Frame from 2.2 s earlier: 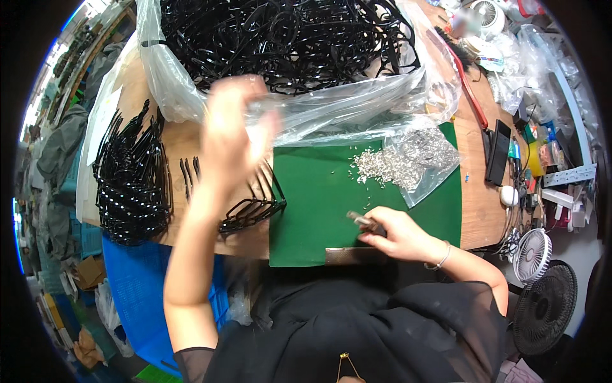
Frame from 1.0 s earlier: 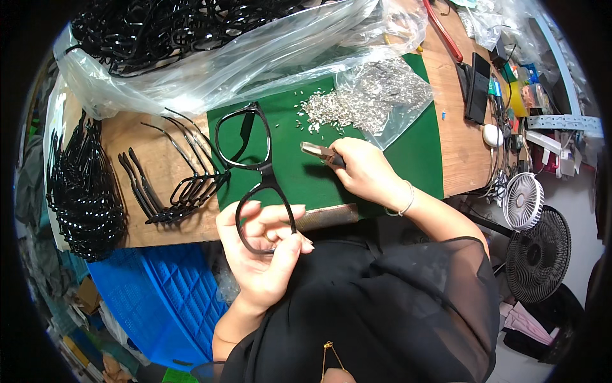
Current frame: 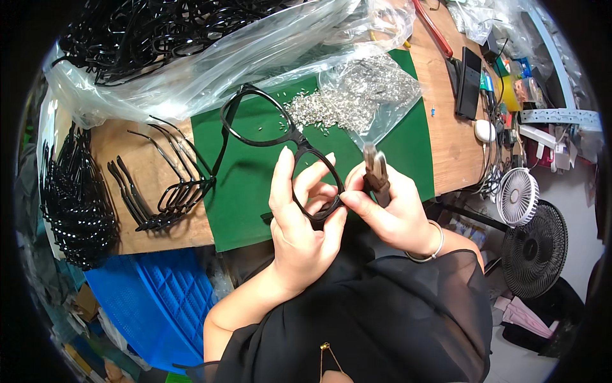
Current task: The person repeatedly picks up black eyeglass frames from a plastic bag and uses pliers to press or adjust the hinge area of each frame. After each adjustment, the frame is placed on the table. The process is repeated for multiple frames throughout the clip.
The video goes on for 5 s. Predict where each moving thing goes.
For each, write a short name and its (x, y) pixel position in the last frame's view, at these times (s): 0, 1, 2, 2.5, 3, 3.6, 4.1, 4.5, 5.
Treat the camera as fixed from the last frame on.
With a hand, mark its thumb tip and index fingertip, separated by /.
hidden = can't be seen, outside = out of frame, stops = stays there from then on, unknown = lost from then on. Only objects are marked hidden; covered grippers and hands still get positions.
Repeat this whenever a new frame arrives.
metal pliers: (376, 174) (320, 227) (312, 160) (325, 160) (336, 162) (322, 237) (314, 228) (321, 196) (313, 182)
stack of black eyeglass frames: (176, 196) (176, 196) (176, 196) (176, 196) (176, 196) (176, 196) (176, 196) (176, 196) (135, 192)
black eyeglass frame: (298, 142) (275, 163) (234, 209) (288, 216) (306, 209) (292, 250) (287, 244) (209, 192) hidden
left hand: (342, 205)/(283, 150) (306, 241)/(254, 166) (276, 297)/(206, 187) (306, 249)/(286, 209) (322, 244)/(304, 201) (305, 281)/(301, 247) (298, 270)/(295, 240) (217, 219)/(206, 192) (140, 205)/(131, 188)
right hand: (344, 200)/(350, 191) (330, 244)/(345, 225) (323, 174)/(322, 161) (315, 181)/(322, 172) (306, 195)/(310, 184) (326, 245)/(322, 227) (317, 234)/(317, 215) (323, 210)/(323, 195) (311, 199)/(312, 183)

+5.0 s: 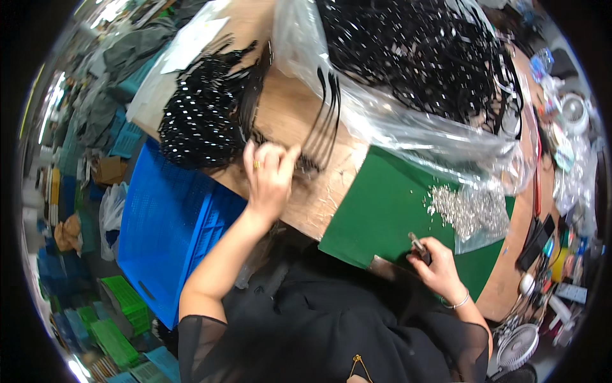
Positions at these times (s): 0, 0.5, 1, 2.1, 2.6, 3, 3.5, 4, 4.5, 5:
metal pliers: (420, 249) (433, 246) (440, 239) (433, 243) (415, 236) (446, 257) (446, 249) (413, 276) (420, 243) (424, 221)
stack of black eyeglass frames: (292, 153) (233, 97) hidden hidden hidden hidden hidden hidden hidden hidden
black eyeglass frame: hidden hidden hidden (426, 208) (430, 207) (435, 210) (450, 212) (445, 220) (436, 210) (412, 233)
left hand: (287, 165)/(294, 147) (226, 103)/(225, 103) (323, 119)/(327, 98) (400, 251)/(389, 199) (405, 271)/(396, 202) (413, 269)/(411, 211) (419, 277)/(417, 209) (412, 278)/(407, 207) (407, 263)/(407, 202) (390, 281)/(384, 224)
right hand: (411, 259)/(418, 249) (419, 255)/(425, 249) (422, 245)/(425, 243) (434, 256)/(443, 239) (421, 247)/(426, 240) (420, 263)/(425, 259) (429, 268)/(421, 257) (414, 291)/(421, 284) (422, 257)/(431, 232) (427, 233)/(432, 227)

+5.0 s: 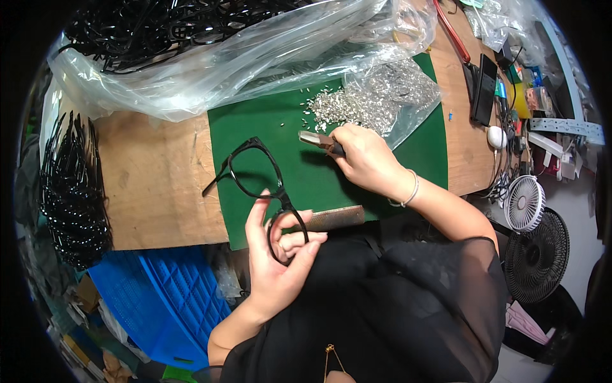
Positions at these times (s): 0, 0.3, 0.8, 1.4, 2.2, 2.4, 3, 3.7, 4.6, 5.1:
metal pliers: (324, 143) (324, 149) (318, 149) (346, 169) (336, 238) (320, 216) (319, 176) (329, 177) (374, 182) (358, 180)
black eyeglass frame: (282, 198) (297, 214) (311, 212) (318, 219) (311, 256) (293, 232) (190, 202) stops
black eyeglass frame: hidden hidden hidden hidden hidden hidden hidden (262, 158) (289, 152) (307, 152)
left hand: (315, 246)/(263, 191) (306, 241)/(305, 225) (326, 233)/(313, 198) (336, 245)/(319, 203) (313, 270)/(317, 249) (302, 254)/(299, 229) outside (293, 235)/(248, 178) (338, 225)/(271, 165) (348, 230)/(284, 158)
right hand: (337, 154)/(337, 144) (336, 158)/(338, 148) (334, 162)/(336, 151) (323, 199)/(327, 190) (333, 237)/(342, 221) (324, 225)/(329, 206) (324, 190)/(326, 176) (348, 184)/(338, 156) (351, 206)/(353, 190) (341, 217)/(336, 207)

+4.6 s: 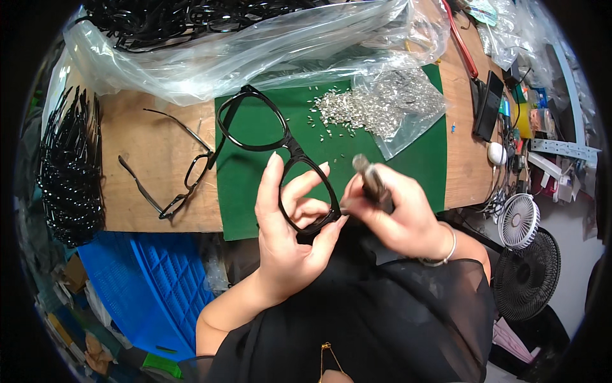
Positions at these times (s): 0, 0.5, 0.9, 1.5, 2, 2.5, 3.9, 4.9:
metal pliers: (373, 184) (358, 179) (339, 230) (338, 191) (337, 161) (332, 159) (333, 237) (340, 180)
black eyeglass frame: (292, 147) (310, 146) (293, 156) (290, 155) (274, 201) (303, 212) (302, 252) (203, 154)
left hand: (335, 224)/(273, 157) (344, 229)/(287, 153) (333, 240)/(268, 157) (322, 231)/(278, 151) (309, 281)/(249, 183) (314, 236)/(303, 202) (307, 269)/(311, 248) (221, 154)/(209, 126)
right hand: (349, 205)/(351, 190) (339, 215)/(334, 205) (344, 253)/(347, 230) (346, 205)/(348, 170) (348, 176)/(346, 161) (340, 175)/(342, 164) (331, 236)/(340, 225) (336, 199)/(343, 184)

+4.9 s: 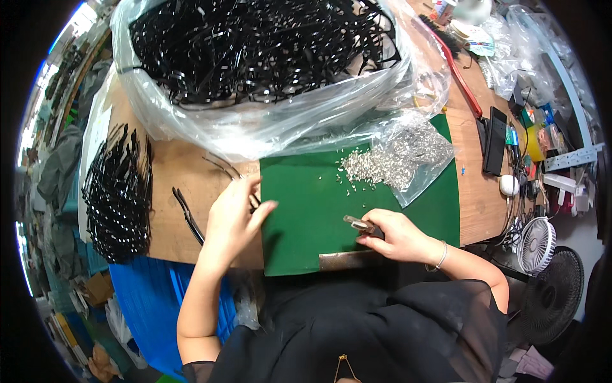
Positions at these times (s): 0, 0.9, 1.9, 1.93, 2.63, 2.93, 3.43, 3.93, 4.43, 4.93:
metal pliers: (364, 226) (359, 232) (393, 233) (393, 229) (359, 265) (360, 262) (349, 219) (360, 191) (356, 197) (382, 221)
black eyeglass frame: (252, 201) (240, 233) stops
black eyeglass frame: hidden (147, 107) (331, 200) (331, 200) (329, 205) (339, 206) (324, 221) (333, 257) (342, 251) (352, 245)
left hand: (269, 203)/(260, 180) (112, 124)/(157, 57) (365, 257)/(321, 208) (365, 257)/(322, 208) (353, 273)/(306, 206) (355, 270)/(315, 205) (343, 282)/(313, 220) (341, 293)/(330, 251) (349, 272)/(343, 247) (365, 270)/(349, 238)
right hand: (361, 242)/(367, 229) (373, 236)/(367, 210) (367, 250)/(373, 241) (368, 248)/(372, 239) (363, 282)/(366, 268) (370, 273)/(381, 265) (362, 225)/(359, 197) (365, 201)/(368, 195) (366, 206)/(369, 198) (356, 237)/(361, 234)

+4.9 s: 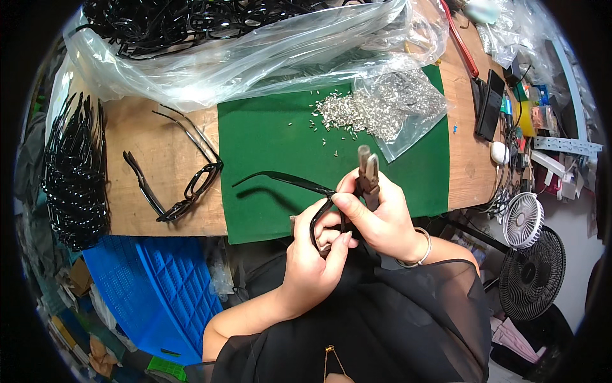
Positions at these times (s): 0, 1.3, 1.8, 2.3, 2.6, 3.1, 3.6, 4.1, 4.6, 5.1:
metal pliers: (368, 178) (341, 235) (338, 235) (327, 204) (333, 191) (335, 198) (334, 184) (355, 154) (333, 158) (334, 152)
black eyeglass frame: (331, 207) (306, 240) (312, 253) (235, 195) (212, 173) (211, 184) (210, 201) stops
black eyeglass frame: hidden hidden hidden hidden hidden hidden hidden (169, 169) (300, 164) (283, 168)
left hand: (347, 237)/(327, 199) (316, 283)/(314, 240) (313, 270)/(318, 250) (244, 212)/(242, 191) (219, 181)/(208, 157) unknown
right hand: (336, 198)/(342, 194) (335, 258)/(332, 238) (336, 233)/(347, 222) (330, 218)/(333, 200) (332, 207)/(339, 192) (345, 206)/(342, 194) (342, 197)/(339, 179) (361, 172)/(358, 156) (348, 168)/(348, 158) (346, 162)/(349, 153)

